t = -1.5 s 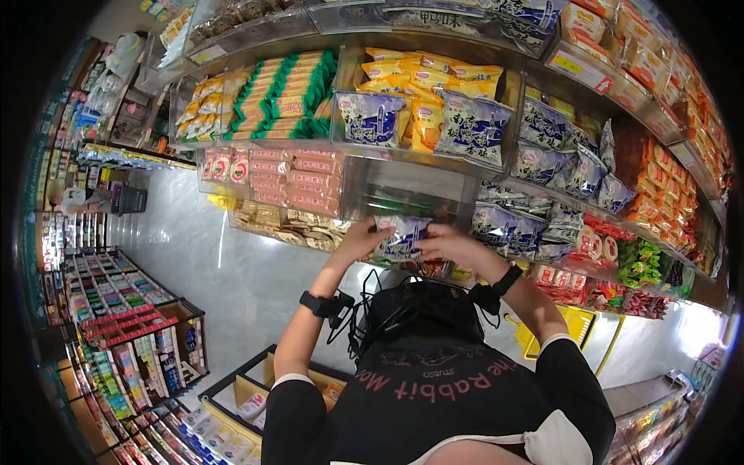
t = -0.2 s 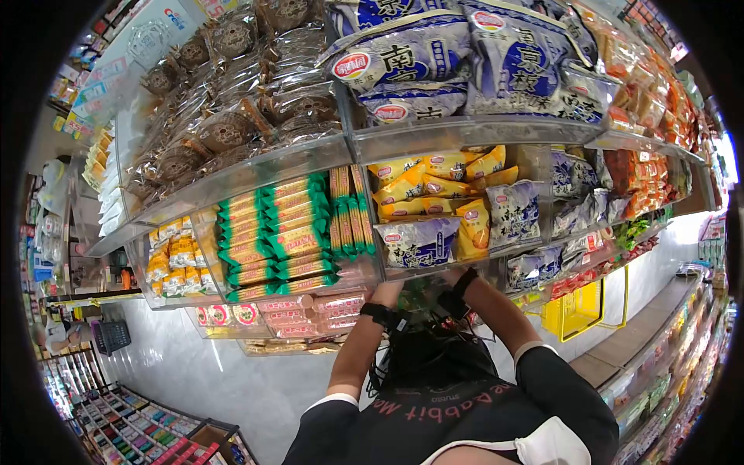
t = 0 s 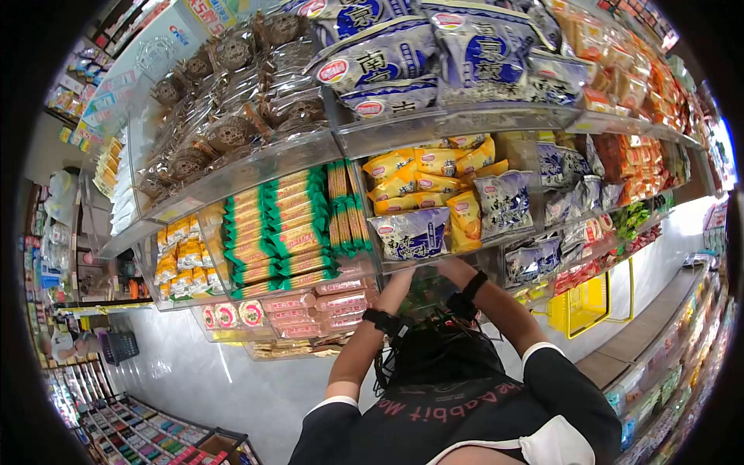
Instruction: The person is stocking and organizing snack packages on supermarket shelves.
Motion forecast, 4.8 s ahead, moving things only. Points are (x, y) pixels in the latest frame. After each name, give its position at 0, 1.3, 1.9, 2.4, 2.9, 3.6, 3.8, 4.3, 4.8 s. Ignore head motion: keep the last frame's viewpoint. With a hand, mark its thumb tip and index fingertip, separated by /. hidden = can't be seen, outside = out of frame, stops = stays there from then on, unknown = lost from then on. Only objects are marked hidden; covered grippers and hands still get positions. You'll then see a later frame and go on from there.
blue and silver snack bag: (521, 264) (524, 267) (530, 286) (446, 274) (406, 260) (413, 258) (412, 256) stops
left hand: (415, 254)/(410, 245) (524, 283)/(508, 261) (525, 277)/(519, 277) (432, 273)/(428, 281) (401, 260)/(396, 255) (409, 256)/(400, 249) (446, 282)/(443, 272) (538, 275)/(532, 265) (566, 242)/(555, 223)
right hand: (420, 246)/(413, 241) (530, 277)/(533, 263) (542, 287)/(537, 276) (459, 277)/(456, 264) (409, 252)/(415, 249) (414, 254)/(413, 254) (458, 289)/(448, 282) (573, 244)/(568, 240) (584, 227)/(582, 219)

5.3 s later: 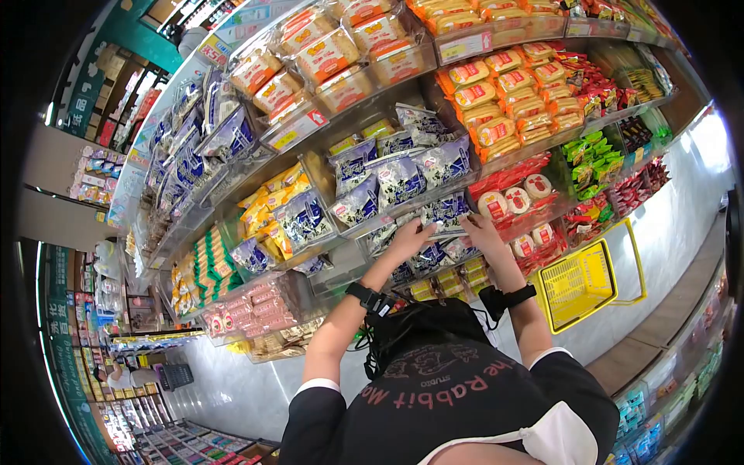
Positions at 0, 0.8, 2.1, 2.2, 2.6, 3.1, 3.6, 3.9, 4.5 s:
blue and silver snack bag: (444, 214) (357, 279) (318, 276) (312, 277) stops
blue and silver snack bag: hidden hidden hidden hidden hidden hidden (403, 229) (416, 221) (418, 236)
left hand: (437, 224)/(427, 234) (359, 283)/(358, 271) (323, 277)/(323, 274) (311, 277)/(315, 277) (307, 274)/(313, 272) (328, 280)/(340, 281) (382, 250)/(384, 243) (396, 229)/(400, 227) (398, 233)/(400, 245)
right hand: (460, 221)/(459, 223) (371, 280)/(371, 276) (318, 279)/(329, 276) (316, 279)/(329, 276) (326, 278)/(334, 277) (341, 280)/(342, 274) (426, 230)/(422, 222) (432, 210)/(434, 199) (441, 240)/(439, 239)

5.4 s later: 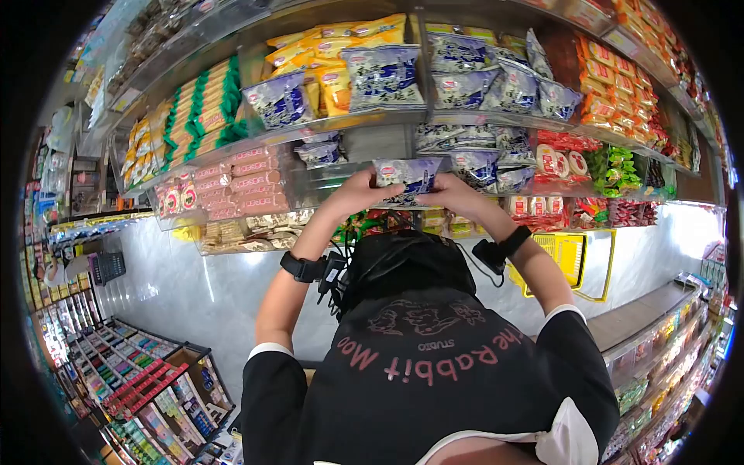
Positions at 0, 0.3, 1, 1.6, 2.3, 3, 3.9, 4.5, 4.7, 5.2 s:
blue and silver snack bag: (406, 179) (348, 183) (324, 170) (331, 170) (319, 165) stops
blue and silver snack bag: hidden hidden hidden hidden hidden (444, 140) (451, 176) (380, 170) (351, 169) (323, 175)
left hand: (401, 189)/(398, 178) (343, 197)/(342, 186) (311, 184)/(307, 176) (328, 188)/(314, 172) (316, 184)/(319, 181) (403, 151)/(410, 147) (435, 157)/(445, 175) (362, 153)/(367, 150) (327, 157)/(331, 151) (301, 178)/(299, 168)
right hand: (419, 200)/(412, 190) (360, 194)/(352, 179) (321, 172)/(327, 169) (336, 172)/(339, 170) (333, 166)/(338, 164) (463, 143)/(459, 135) (484, 199)/(468, 203) (411, 183)/(405, 165) (361, 176)/(369, 159) (340, 181)/(343, 177)

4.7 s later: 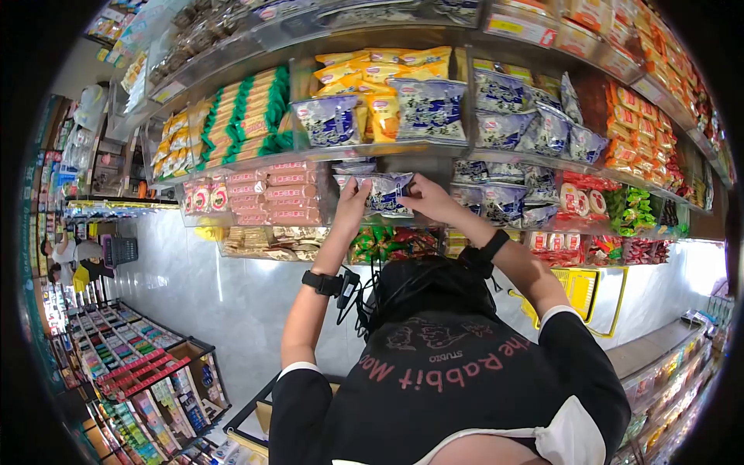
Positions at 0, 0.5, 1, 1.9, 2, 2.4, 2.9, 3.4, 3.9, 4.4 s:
blue and silver snack bag: (388, 194) (358, 196) (358, 196) (352, 192) stops
blue and silver snack bag: hidden hidden hidden hidden hidden hidden (504, 178) (506, 188) (511, 194) (510, 218)
left hand: (368, 180)/(371, 174) (338, 196)/(336, 186) (348, 190)/(353, 191) (349, 187)/(356, 187) (353, 189)/(360, 190) (358, 189)/(366, 188) (465, 177)/(470, 177) (494, 171)/(493, 175) (499, 192)/(496, 193) (502, 244)/(495, 246)
right hand: (399, 202)/(406, 186) (374, 202)/(377, 199) (369, 205)/(374, 189) (382, 201)/(390, 193) (390, 200)/(396, 192) (499, 192)/(497, 187) (508, 184)/(520, 173) (512, 182)/(515, 174) (536, 191)/(521, 197) (526, 212)/(507, 212)

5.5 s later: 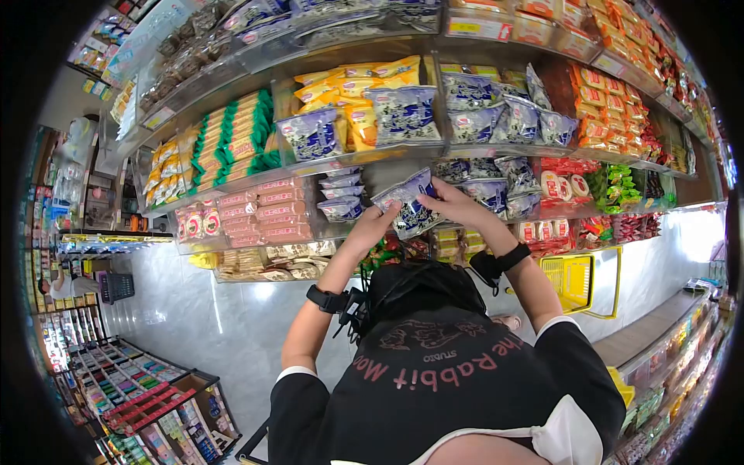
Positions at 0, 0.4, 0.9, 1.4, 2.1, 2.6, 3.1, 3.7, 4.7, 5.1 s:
blue and silver snack bag: (410, 203) (358, 196) (348, 215) (347, 216) (344, 215) stops
blue and silver snack bag: (518, 173) (518, 173) (518, 173) (518, 173) (518, 173) (518, 173) (515, 174) (526, 175) (527, 184) (534, 203)
left hand: (398, 202)/(402, 217) (347, 202)/(349, 200) (327, 219)/(324, 208) (320, 208)/(322, 205) (322, 198)/(326, 195) (409, 202)/(412, 198) (504, 190)/(499, 187) (533, 186)/(529, 185) (550, 197)/(535, 194) (546, 219)/(532, 201)
right hand: (419, 195)/(415, 186) (370, 193)/(369, 185) (356, 214)/(356, 208) (353, 221)/(352, 216) (359, 216)/(366, 211) (476, 193)/(476, 184) (533, 185)/(534, 175) (535, 195)/(526, 186) (540, 208)/(539, 196) (548, 221)/(544, 203)

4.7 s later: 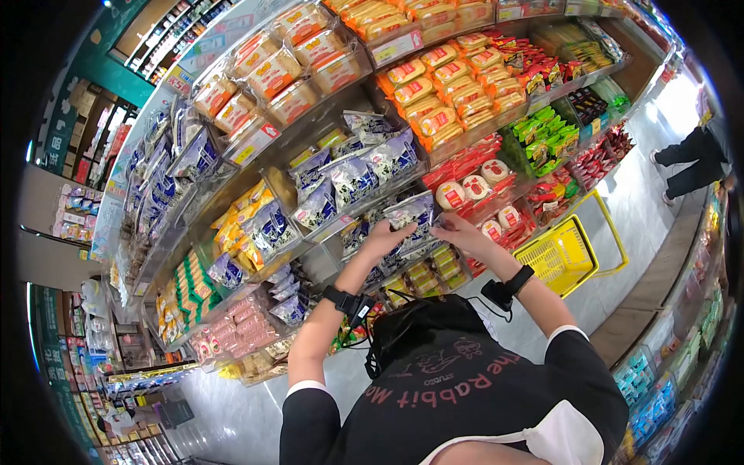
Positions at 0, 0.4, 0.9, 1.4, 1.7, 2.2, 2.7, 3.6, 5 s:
blue and silver snack bag: (412, 216) (407, 240) (356, 273) (293, 297) (290, 289) (308, 293) (299, 309) (282, 318) (281, 319)
left hand: (418, 225)/(413, 226) (408, 256)/(396, 242) (365, 292)/(358, 272) (303, 311)/(296, 296) (281, 316)/(273, 309) (304, 316)/(304, 323) (292, 298)/(306, 314) (278, 316)/(281, 312) (272, 314)/(272, 304)
right hand: (434, 232)/(436, 218) (417, 253)/(417, 233) (375, 286)/(385, 267) (311, 303)/(304, 285) (300, 293)/(299, 276) (316, 299)/(322, 281) (310, 314)/(309, 299) (298, 323)/(298, 312) (293, 304)/(294, 301)

